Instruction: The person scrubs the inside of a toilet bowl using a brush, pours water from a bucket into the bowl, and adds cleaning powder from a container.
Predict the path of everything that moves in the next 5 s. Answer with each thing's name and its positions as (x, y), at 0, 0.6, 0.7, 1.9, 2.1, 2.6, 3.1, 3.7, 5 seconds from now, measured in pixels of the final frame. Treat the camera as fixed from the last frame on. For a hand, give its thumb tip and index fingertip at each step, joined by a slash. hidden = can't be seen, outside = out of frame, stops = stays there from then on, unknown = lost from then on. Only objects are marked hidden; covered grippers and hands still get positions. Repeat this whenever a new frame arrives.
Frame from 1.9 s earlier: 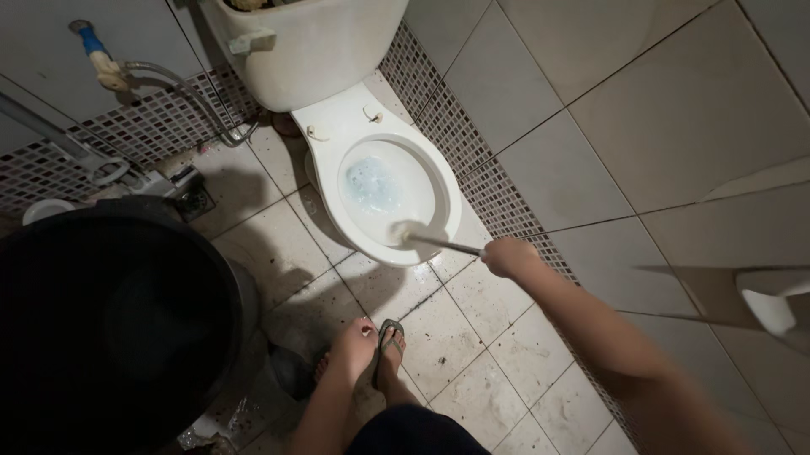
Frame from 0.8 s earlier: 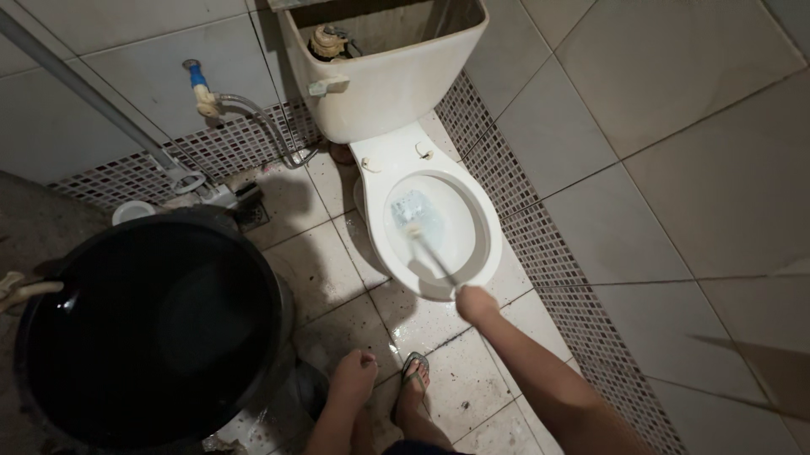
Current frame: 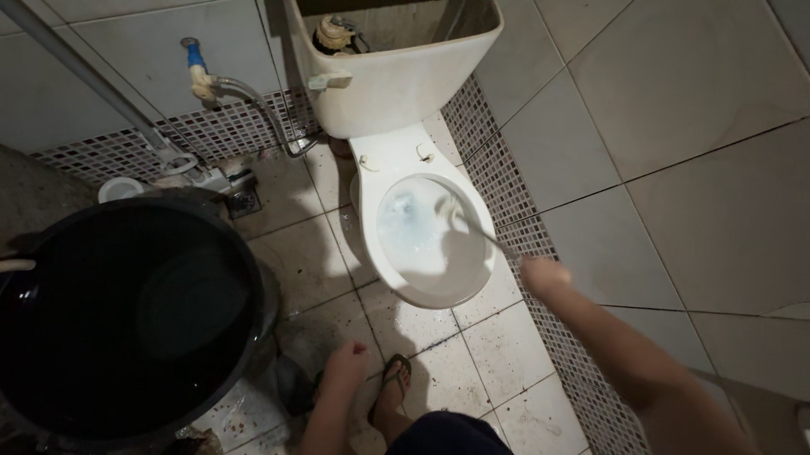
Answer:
toilet brush with metal handle and white head: (490, 238) (505, 254) (485, 282) (422, 248) (436, 217) (429, 220) (418, 260) (438, 263) (479, 277)
left hand: (368, 352)/(364, 348) (361, 360)/(359, 355) (362, 359)/(361, 355) (356, 367)/(355, 364) (352, 370)/(350, 373) (354, 366)/(352, 364) (356, 362)/(349, 360) (356, 358)/(354, 356) (370, 359)/(367, 357)
right hand: (524, 271)/(529, 271) (540, 274)/(547, 279) (535, 282)/(545, 286) (435, 280)/(444, 295) (444, 243)/(439, 251) (441, 243)/(440, 261) (441, 298)/(445, 306) (453, 298)/(457, 301) (518, 289)/(529, 293)

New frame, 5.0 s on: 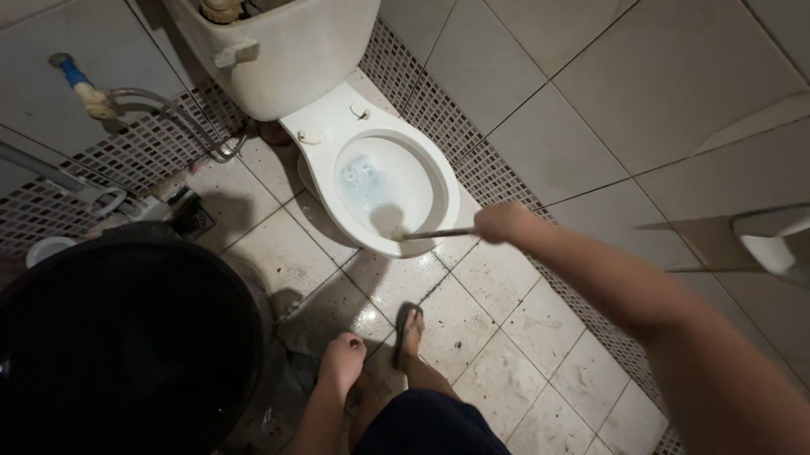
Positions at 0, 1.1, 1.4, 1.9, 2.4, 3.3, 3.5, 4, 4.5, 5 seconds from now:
toilet brush with metal handle and white head: (444, 234) (420, 196) (427, 184) (432, 199) (410, 222) (414, 218) (398, 223) (441, 225) (429, 213) (452, 192)
left hand: (361, 344)/(359, 342) (360, 337)/(357, 337) (365, 334)/(362, 334) (365, 334)/(359, 334) (358, 332)/(354, 331) (335, 349)/(330, 348) (334, 349)/(330, 350) (336, 350)/(332, 349) (331, 354)/(327, 352) (330, 348)/(325, 346)
right hand: (486, 235)/(497, 235) (473, 192)/(482, 191) (456, 170)/(465, 164) (458, 171)/(471, 154) (459, 218)/(488, 227) (449, 240)/(453, 235) (442, 248)/(435, 242) (486, 221)/(478, 219) (465, 208)/(478, 203) (491, 184)/(497, 185)

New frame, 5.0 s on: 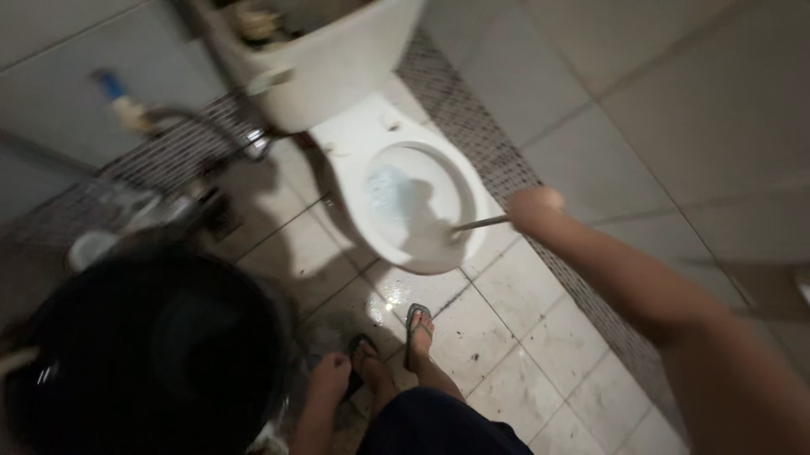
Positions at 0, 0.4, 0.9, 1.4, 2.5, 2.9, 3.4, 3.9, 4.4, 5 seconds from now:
toilet brush with metal handle and white head: (483, 222) (461, 232) (420, 262) (382, 308) outside outside outside (415, 348) hidden hidden
black plastic water dipper: hidden hidden hidden hidden outside outside outside outside (354, 411) (334, 316)
left hand: (349, 358)/(345, 356) (337, 358)/(337, 354) (335, 391)/(337, 386) outside outside outside outside outside outside (425, 404)/(384, 394)
right hand: (524, 219)/(530, 220) (490, 256)/(476, 268) (417, 262)/(399, 274) (376, 305)/(367, 335) outside outside outside (403, 347)/(404, 342) (361, 244)/(357, 252) (349, 221)/(335, 227)

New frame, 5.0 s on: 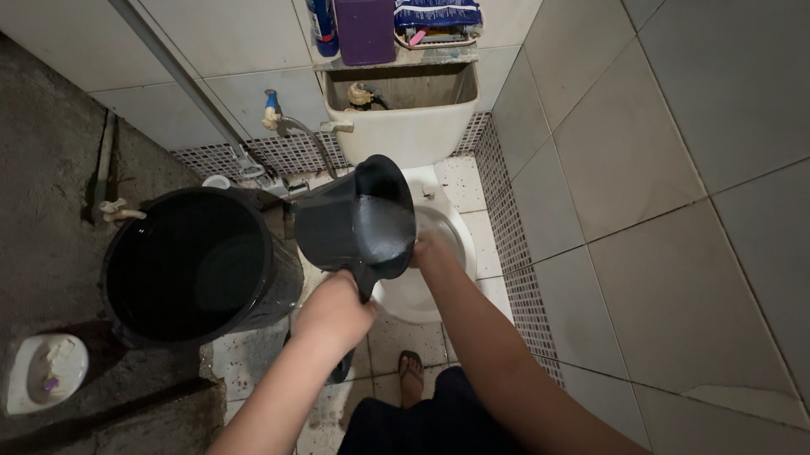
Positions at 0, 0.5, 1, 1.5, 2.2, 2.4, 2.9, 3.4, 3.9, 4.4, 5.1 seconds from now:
toilet brush with metal handle and white head: hidden hidden hidden hidden (437, 266) (437, 288) (446, 293) (428, 291) hidden hidden (391, 316)
black plastic water dipper: (357, 227) (367, 222) (375, 229) (369, 233) (367, 255) (361, 259) (173, 389) hidden outside outside outside
left hand: (373, 307)/(355, 292) (378, 306)/(360, 285) (385, 316)/(366, 299) (376, 313)/(368, 296) (376, 320)/(370, 303) (379, 312)/(370, 299) (273, 407)/(264, 413) outside outside outside (357, 436)/(352, 411)
right hand: (398, 226)/(387, 224) (404, 221)/(390, 221) (410, 223)/(396, 223) (423, 237)/(400, 236) (442, 265)/(439, 272) (447, 300)/(446, 308) (455, 304)/(453, 310) (406, 291)/(404, 292) (283, 344)/(282, 347) (248, 380)/(247, 384) (385, 317)/(380, 320)

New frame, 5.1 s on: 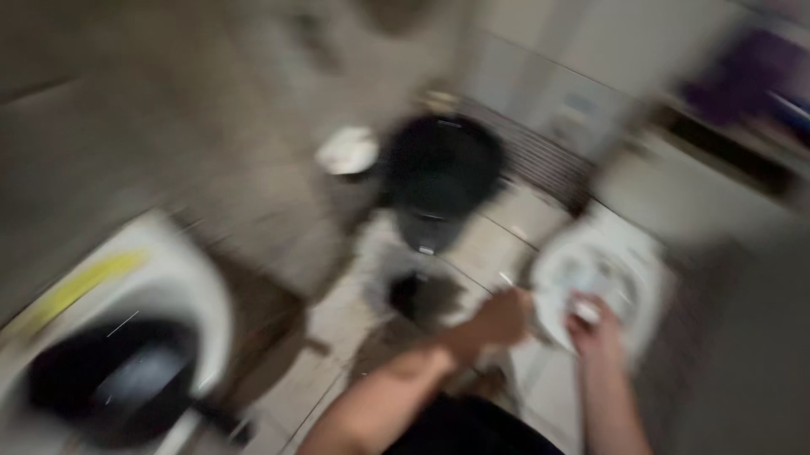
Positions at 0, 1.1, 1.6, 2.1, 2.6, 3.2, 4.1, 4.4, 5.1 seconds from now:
toilet brush with metal handle and white head: (590, 293) (592, 305) (585, 308) (563, 309) (542, 306) (535, 295) (553, 271) (582, 265) (554, 238)
left hand: (527, 332)/(528, 318) (510, 314)/(513, 298) (518, 311)/(520, 300) (537, 305)/(541, 297) (515, 291)/(524, 287) (503, 267)/(511, 268) (498, 244)/(505, 244) (498, 238)/(504, 239) (521, 237)/(518, 237)
right hand: (586, 290)/(576, 290) (581, 333)/(583, 336) (592, 348)/(589, 348) (564, 346)/(563, 352) (519, 330)/(520, 337) (507, 319)/(509, 323) (532, 280)/(531, 283) (567, 274)/(554, 274) (510, 295)/(501, 292)

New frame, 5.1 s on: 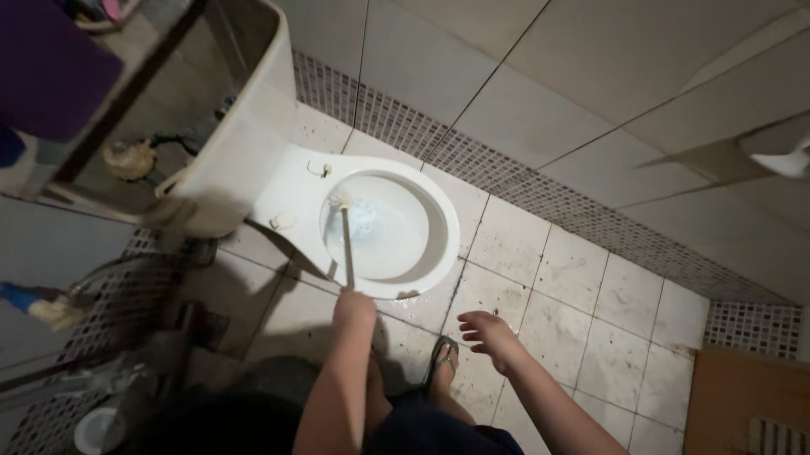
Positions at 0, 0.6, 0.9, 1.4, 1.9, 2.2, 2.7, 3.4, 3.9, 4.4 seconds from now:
toilet brush with metal handle and white head: (348, 250) (384, 285) (387, 264) (374, 251) (380, 255) (338, 277) (386, 280) (394, 280) (399, 283) (337, 290)
left hand: (365, 296)/(360, 295) (368, 331)/(363, 331) (374, 306)/(372, 319) (362, 309)/(360, 304) (369, 303)/(356, 298) (325, 321)/(319, 318) (367, 325)/(357, 328) (390, 320)/(392, 327) (400, 331)/(392, 343) (337, 335)/(331, 341)
right hand: (470, 316)/(459, 319) (482, 334)/(469, 335) (486, 343)/(476, 345) (485, 340)/(476, 343) (487, 349)/(479, 352) (485, 352)/(478, 354) (481, 362)/(474, 365) (465, 379)/(458, 383) (456, 378)/(447, 379) (464, 362)/(456, 365)

